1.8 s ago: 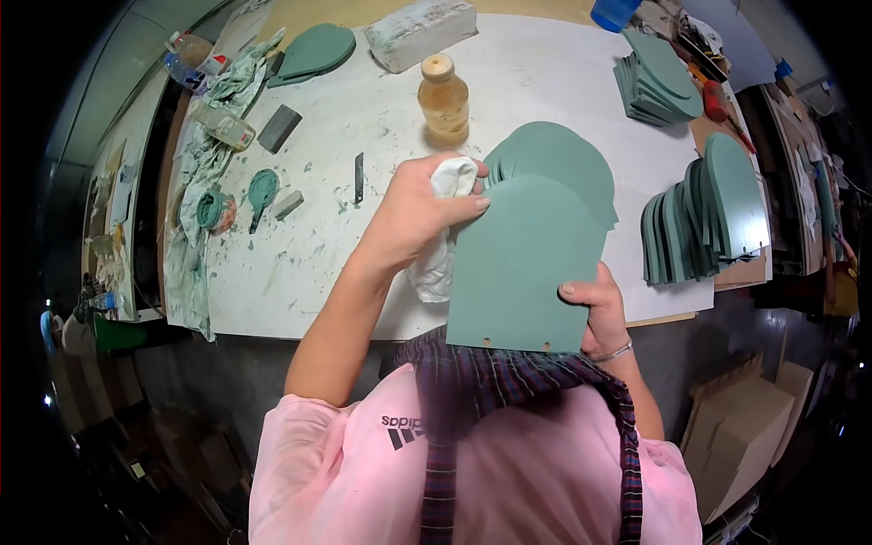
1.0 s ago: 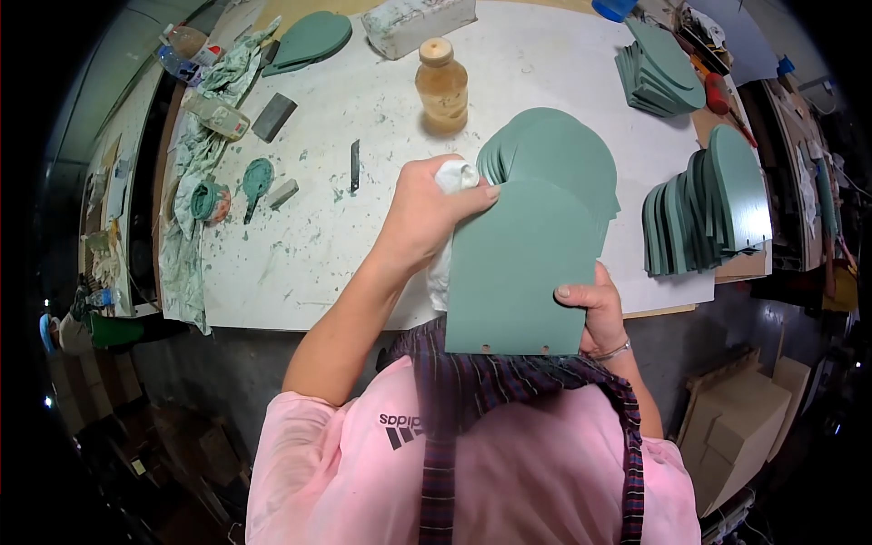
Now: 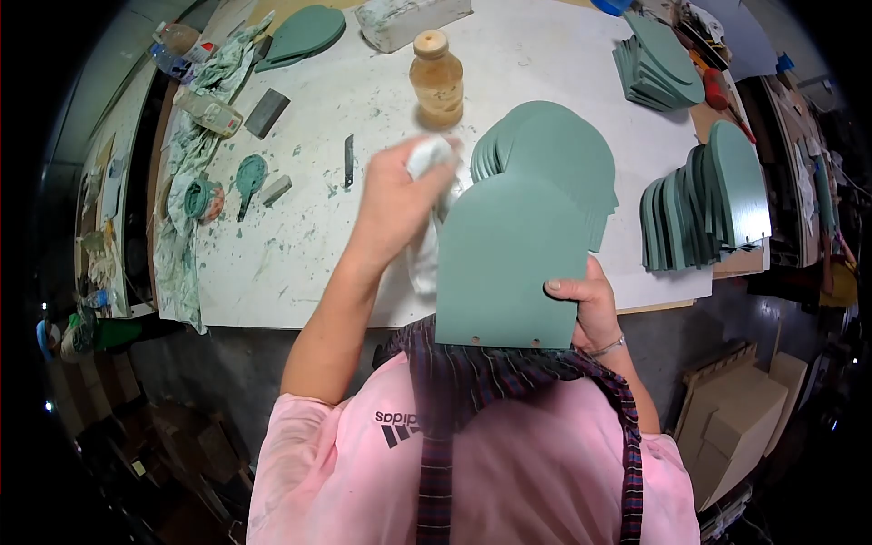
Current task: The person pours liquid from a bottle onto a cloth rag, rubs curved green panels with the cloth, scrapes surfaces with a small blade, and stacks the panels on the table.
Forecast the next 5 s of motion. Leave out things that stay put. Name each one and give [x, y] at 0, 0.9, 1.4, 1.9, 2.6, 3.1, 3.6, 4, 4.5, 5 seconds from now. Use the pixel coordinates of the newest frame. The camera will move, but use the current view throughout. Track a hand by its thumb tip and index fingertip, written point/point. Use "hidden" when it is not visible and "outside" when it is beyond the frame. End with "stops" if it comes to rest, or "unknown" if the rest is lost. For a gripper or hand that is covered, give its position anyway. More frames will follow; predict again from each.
white cloth rag: [429, 218] [397, 187] [411, 303] [420, 285] [454, 164] [678, 326] [533, 315] [451, 248] [412, 203] [378, 171]
arched green panel: [511, 262] [480, 300] [492, 288] [495, 296] [506, 269] [564, 213] [572, 185] [552, 178] stops
bottle of amber liquid: [436, 80] [436, 80] [436, 80] [436, 80] [436, 80] [436, 80] [436, 80] [436, 80] [436, 80] [415, 84]
left hand: [461, 180]/[467, 154] [533, 214]/[501, 213] [423, 275]/[428, 296] [450, 260]/[455, 250] [486, 202]/[501, 173] [757, 490]/[760, 484] [542, 292]/[555, 260] [400, 190]/[444, 191] [371, 179]/[384, 160] [350, 153]/[357, 136]
right hand: [550, 281]/[532, 242] [512, 309]/[495, 277] [524, 315]/[513, 289] [532, 327]/[518, 302] [540, 299]/[530, 267] [621, 260]/[605, 225] [621, 175]/[608, 158] [574, 177]/[582, 139] [465, 118]/[481, 80] [415, 94]/[400, 68]

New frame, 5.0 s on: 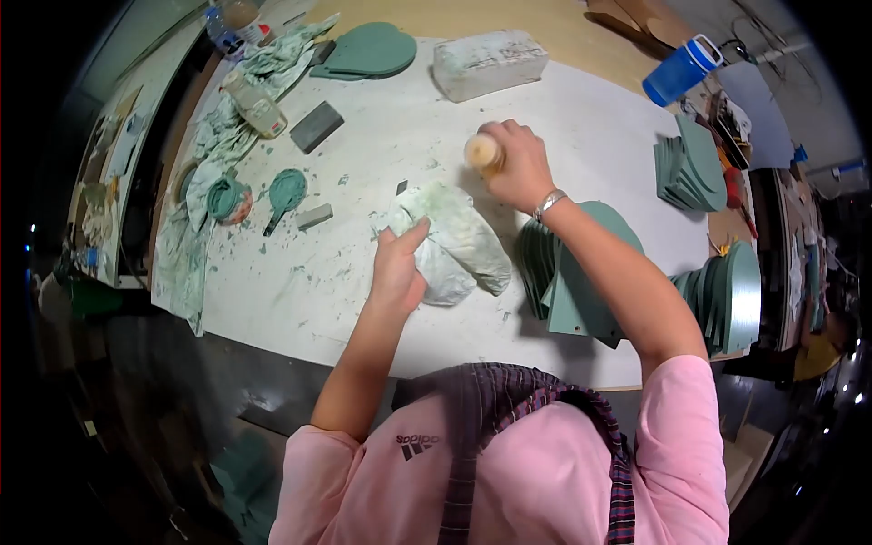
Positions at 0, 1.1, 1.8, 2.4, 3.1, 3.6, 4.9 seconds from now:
white cloth rag: [448, 243] [467, 249] [593, 230] [571, 257] [522, 325] [517, 313] [553, 301]
bottle of amber liquid: [489, 154] [525, 150] [535, 159] stops
left hand: [426, 219]/[432, 199] [448, 228]/[453, 207] [566, 231]/[598, 223] [544, 268]/[579, 259] [506, 355]/[541, 347] [500, 340]/[539, 331] [543, 316]/[562, 315]
right hand: [492, 168]/[485, 138] [516, 159]/[516, 133] [633, 219]/[626, 231] [634, 221]/[621, 230] [628, 220]/[619, 220] [628, 221]/[619, 222] [615, 215]/[608, 208]

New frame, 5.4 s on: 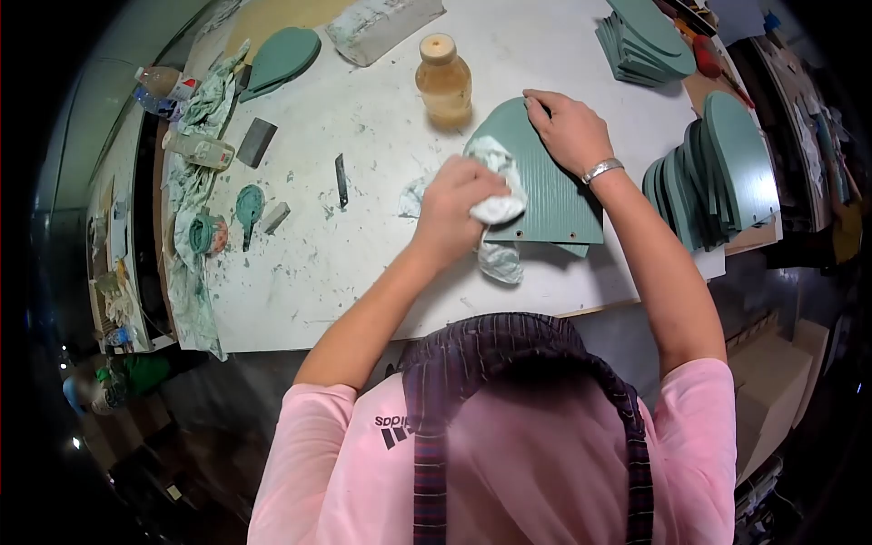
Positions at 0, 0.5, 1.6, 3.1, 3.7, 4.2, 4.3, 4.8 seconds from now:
white cloth rag: [496, 198] [460, 186] [469, 225] [478, 219] [467, 274] [465, 280] [451, 273] [504, 199]
arched green panel: [542, 177] [542, 177] [543, 187] [577, 208] [741, 141] [747, 155] stops
arched green panel: hidden hidden hidden [555, 193] [555, 193] [555, 193] [555, 193] [576, 196]
left hand: [491, 207]/[501, 198] [472, 203]/[463, 163] [494, 220]/[485, 194] [493, 238]/[490, 216] [467, 287]/[471, 272] [454, 285]/[462, 271] [444, 271]/[449, 256] [561, 275]/[587, 217]
right hand: [533, 103]/[532, 100] [533, 104]/[533, 99] [587, 218]/[607, 218] [630, 245]/[616, 212] [791, 179]/[773, 159] [802, 155]/[798, 159] [776, 174]/[767, 173] [561, 261]/[551, 227]

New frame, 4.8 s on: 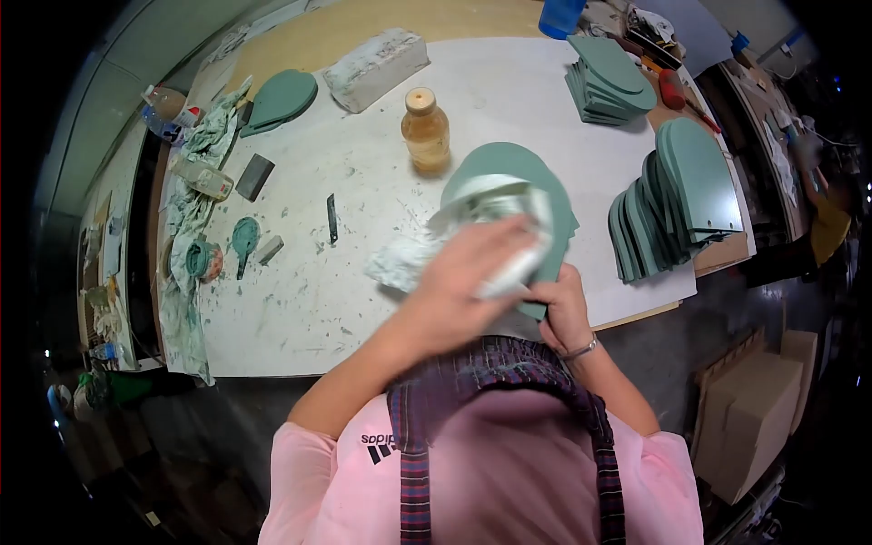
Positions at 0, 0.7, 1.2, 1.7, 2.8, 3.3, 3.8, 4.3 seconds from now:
white cloth rag: [470, 225] [382, 247] [411, 235] [386, 239] [382, 232] [349, 235] [362, 224] [364, 223]
arched green panel: [535, 225] [513, 202] [517, 185] stops
bottle of amber liquid: [425, 132] [425, 132] [425, 132] [425, 132] [425, 132] [400, 130] [397, 146] [402, 119]
left hand: [520, 287]/[537, 236] [336, 222]/[378, 213] [366, 221]/[414, 218] [342, 221]/[374, 216] [366, 224]/[370, 217] [324, 214]/[320, 202] [323, 201]/[339, 185] [330, 201]/[347, 185]
right hand: [525, 282]/[516, 254] [548, 221]/[538, 213] [442, 237]/[447, 229] [437, 216]/[433, 190] [436, 159]/[447, 110] [388, 146]/[397, 109] [394, 161]/[369, 155] [397, 135]/[381, 134]

